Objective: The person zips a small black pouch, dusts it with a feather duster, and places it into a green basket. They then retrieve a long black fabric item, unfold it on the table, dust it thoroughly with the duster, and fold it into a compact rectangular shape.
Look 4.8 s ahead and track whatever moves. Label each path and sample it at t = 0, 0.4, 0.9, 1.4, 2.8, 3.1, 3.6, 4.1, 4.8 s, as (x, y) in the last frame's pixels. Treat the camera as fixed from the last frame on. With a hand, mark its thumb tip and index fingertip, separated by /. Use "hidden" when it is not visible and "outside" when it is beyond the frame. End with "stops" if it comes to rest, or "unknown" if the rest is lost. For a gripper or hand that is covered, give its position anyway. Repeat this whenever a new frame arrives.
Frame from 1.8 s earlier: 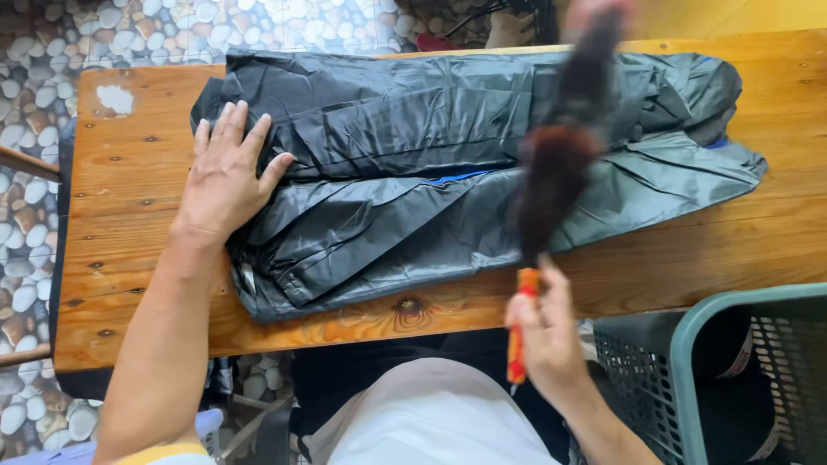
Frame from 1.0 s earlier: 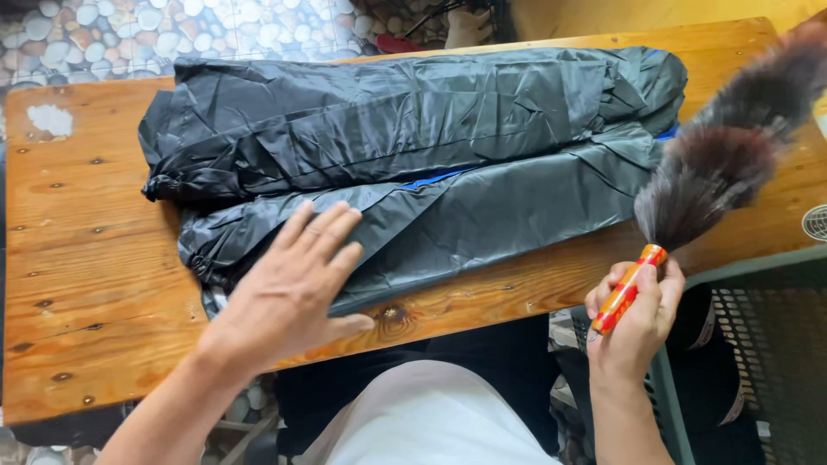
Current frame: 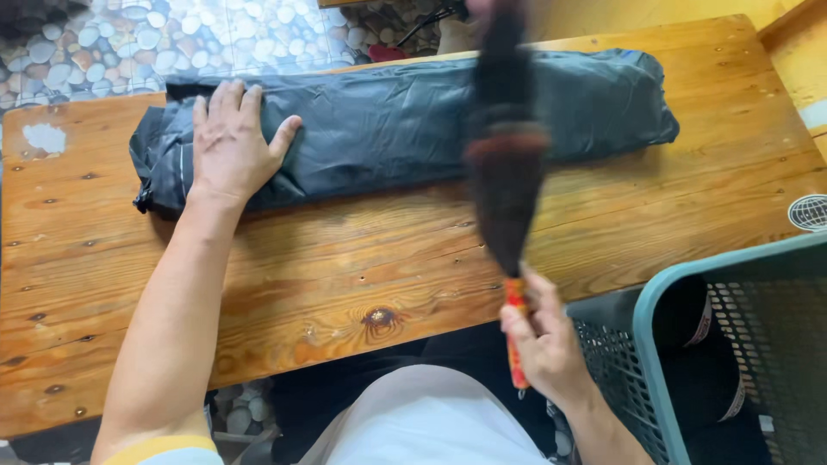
long black fabric item: (407, 129) (402, 126) (402, 126) (402, 126) (412, 138) (413, 141) (426, 49) (420, 164) (405, 174)
feather duster with orange handle: (507, 181) (565, 156) (204, 290) (292, 192) (714, 67) (714, 67) (714, 67) (714, 67) (389, 230)
left hand: (296, 120)/(256, 88) (230, 118)/(194, 95) (83, 88)/(108, 88) (169, 106)/(149, 102) (198, 127)/(180, 124) (184, 138)/(171, 115) (140, 133)/(118, 128) (170, 251)/(195, 229) (199, 289)/(188, 260)
right hand: (510, 315)/(515, 270) (568, 259)/(579, 226) (366, 343)/(344, 298) (407, 275)/(397, 236) (619, 103)/(621, 98) (635, 117)/(634, 99) (658, 81)/(667, 59) (704, 153)/(740, 152) (467, 336)/(467, 332)

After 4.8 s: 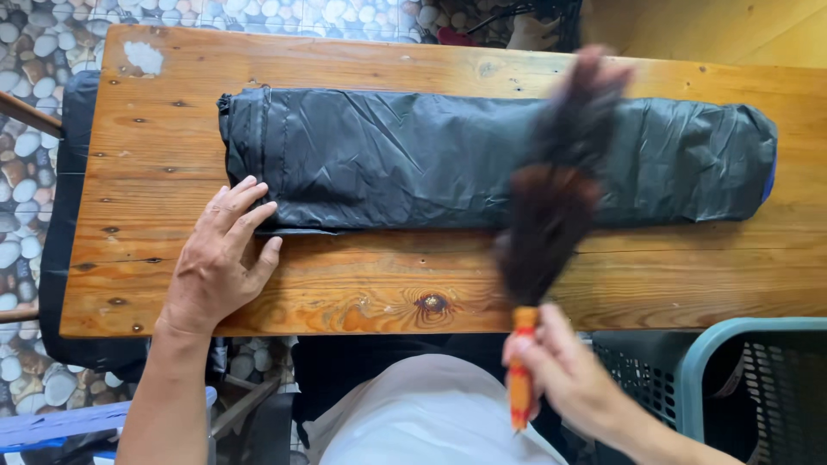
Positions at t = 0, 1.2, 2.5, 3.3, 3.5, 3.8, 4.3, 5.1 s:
long black fabric item: (491, 163) (491, 163) (491, 163) (494, 165) (483, 164) (484, 165) (514, 162) (510, 178)
feather duster with orange handle: (549, 226) (789, 232) outside outside stops
left hand: (275, 236)/(273, 205) (289, 244)/(279, 210) (294, 244)/(279, 198) (319, 244)/(282, 166) (321, 225)/(285, 156) (251, 145)/(202, 124) (268, 128)/(242, 115) (262, 144)/(255, 112)
right hand: (524, 342)/(523, 338) (707, 313)/(720, 286) (818, 231)/outside (787, 158)/(764, 150) (777, 163)/(765, 167) (755, 159)/(751, 167) (739, 157)/(746, 149) (748, 187)/(759, 157)

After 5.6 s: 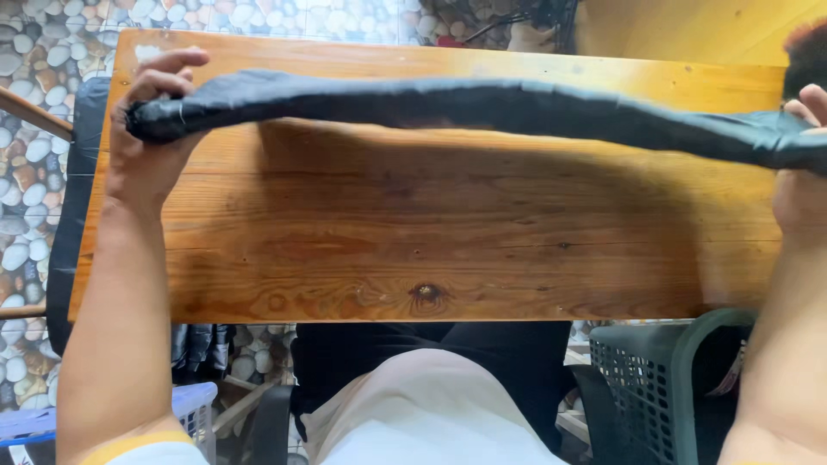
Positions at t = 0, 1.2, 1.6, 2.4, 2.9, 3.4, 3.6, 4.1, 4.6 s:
long black fabric item: (478, 106) (467, 163) (474, 158) (457, 159) stops
left hand: (222, 111)/(197, 99) (434, 169)/(418, 117) (340, 143)/(316, 99) (311, 129)/(287, 93) (310, 131)/(286, 98) (310, 132)/(286, 100) (310, 131)/(286, 98) (307, 130)/(285, 93) (296, 124)/(285, 92)
right hand: (793, 131)/(787, 159) (475, 170)/(482, 126) (660, 143)/(679, 119) (676, 141)/(681, 121) (435, 140)/(445, 100) (436, 139)/(446, 102) (504, 127)/(518, 96) (568, 119)/(587, 94) (313, 153)/(316, 108)

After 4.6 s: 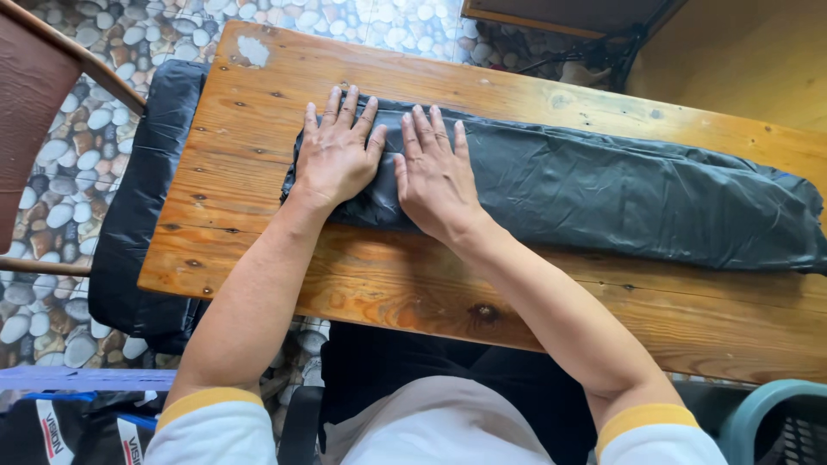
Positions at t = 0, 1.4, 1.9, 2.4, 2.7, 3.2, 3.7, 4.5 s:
long black fabric item: (543, 187) (568, 189) (568, 188) (574, 190) (591, 191) (594, 191) (589, 190) (596, 190)
left hand: (385, 130)/(376, 98) (348, 170)/(328, 160) (379, 193)/(333, 155) (395, 217)/(402, 158) (411, 242)/(429, 171) (444, 161)/(448, 134) (470, 158)/(459, 120) (466, 161)/(458, 124)
right hand: (398, 159)/(407, 117) (386, 161)/(398, 122) (388, 163)/(399, 123) (442, 122)/(430, 102) (476, 155)/(472, 116) (456, 197)/(459, 158) (484, 170)/(494, 128) (451, 195)/(464, 151)

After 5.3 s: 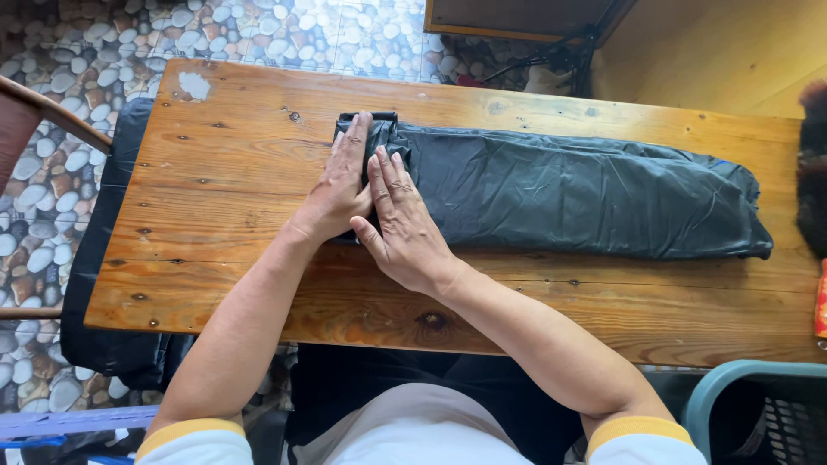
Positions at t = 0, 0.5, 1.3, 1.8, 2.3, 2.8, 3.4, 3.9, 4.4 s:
long black fabric item: (536, 191) (544, 194) (545, 192) (551, 191) (553, 192) (568, 192) (582, 189) (588, 191) (590, 191)
left hand: (378, 175)/(367, 118) (350, 181)/(325, 174) (369, 214)/(344, 187) (408, 213)/(365, 177) (400, 215)/(359, 183) (430, 227)/(388, 165) (437, 236)/(415, 171) (447, 248)/(446, 177) (454, 252)/(474, 188)
right hand: (351, 223)/(372, 161) (367, 213)/(376, 161) (402, 207)/(409, 170) (410, 197)/(407, 169) (423, 181)/(440, 149) (440, 203)/(439, 153) (460, 179)/(451, 151) (506, 151)/(505, 129) (502, 166)/(515, 130)

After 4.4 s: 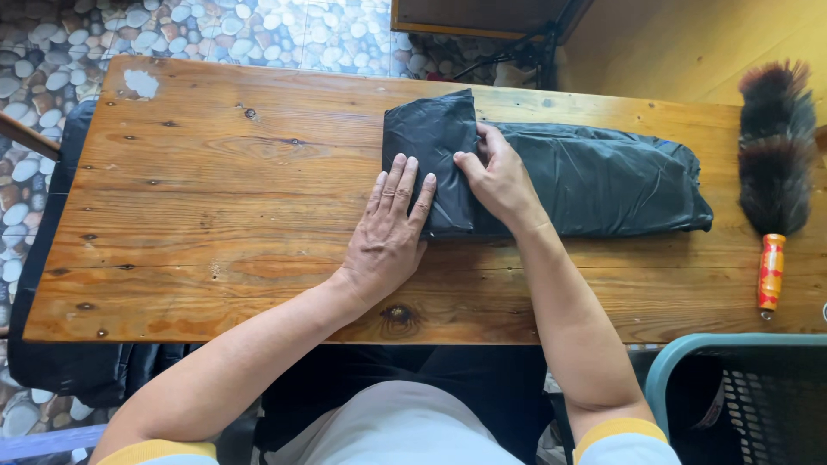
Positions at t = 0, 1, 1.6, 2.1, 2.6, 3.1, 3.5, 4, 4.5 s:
left hand: (418, 243)/(433, 177) (456, 169)/(446, 128) (453, 174)/(445, 134) (459, 171)/(448, 119) (437, 237)/(450, 174) (417, 233)/(451, 178) (418, 231)/(451, 177) (448, 184)/(449, 146) (468, 174)/(463, 132)

